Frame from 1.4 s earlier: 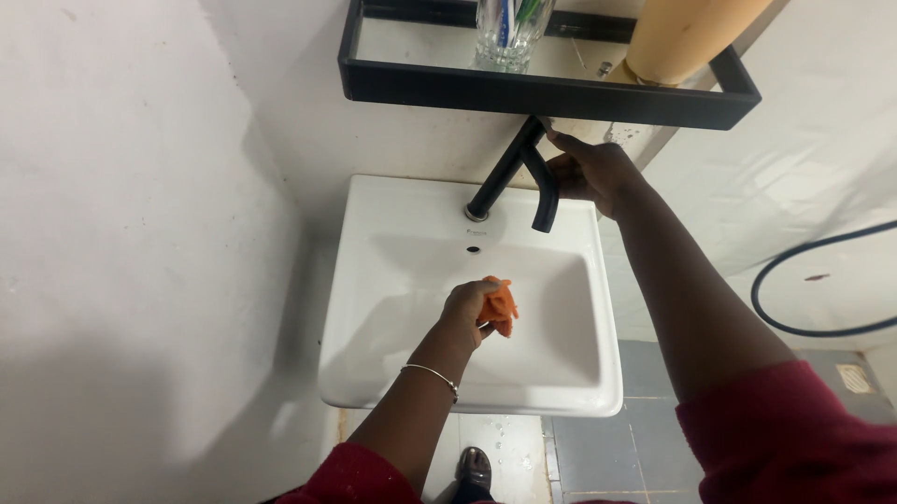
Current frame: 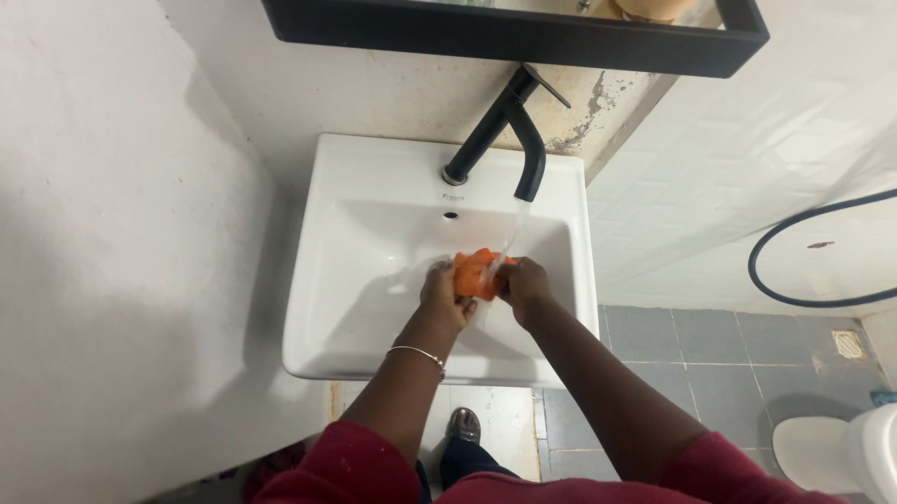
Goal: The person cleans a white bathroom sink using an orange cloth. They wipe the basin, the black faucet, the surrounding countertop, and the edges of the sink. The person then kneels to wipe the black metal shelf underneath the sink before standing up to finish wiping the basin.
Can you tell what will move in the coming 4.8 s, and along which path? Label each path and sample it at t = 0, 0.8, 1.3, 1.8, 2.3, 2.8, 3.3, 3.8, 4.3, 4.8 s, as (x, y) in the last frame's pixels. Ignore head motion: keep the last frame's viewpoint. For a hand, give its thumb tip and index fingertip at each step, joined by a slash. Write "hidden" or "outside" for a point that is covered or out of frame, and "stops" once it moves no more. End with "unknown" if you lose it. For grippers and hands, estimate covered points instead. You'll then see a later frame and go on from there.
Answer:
orange cloth: (479, 274) (479, 275) (480, 276) (468, 280) (471, 266) (474, 306) (488, 266) (450, 319) (446, 288) (457, 308)
black faucet: (507, 119) (507, 119) (507, 119) (507, 119) (507, 119) (507, 119) (507, 119) (486, 120) (492, 121) (500, 132)
left hand: (448, 260)/(466, 264) (481, 268)/(494, 277) (475, 243)/(481, 253) (471, 272)/(465, 269) (466, 261)/(476, 263) (472, 266)/(495, 282) (459, 211)/(461, 228) (497, 149)/(511, 170) (480, 158)/(501, 178) (492, 153)/(522, 190)
right hand: (500, 267)/(497, 265) (459, 281)/(467, 277) (508, 286)/(489, 289) (502, 259)/(487, 265) (451, 281)/(453, 283) (476, 280)/(479, 263) (471, 305)/(478, 274) (465, 334)/(453, 320) (443, 306)/(445, 284) (484, 224)/(466, 217)

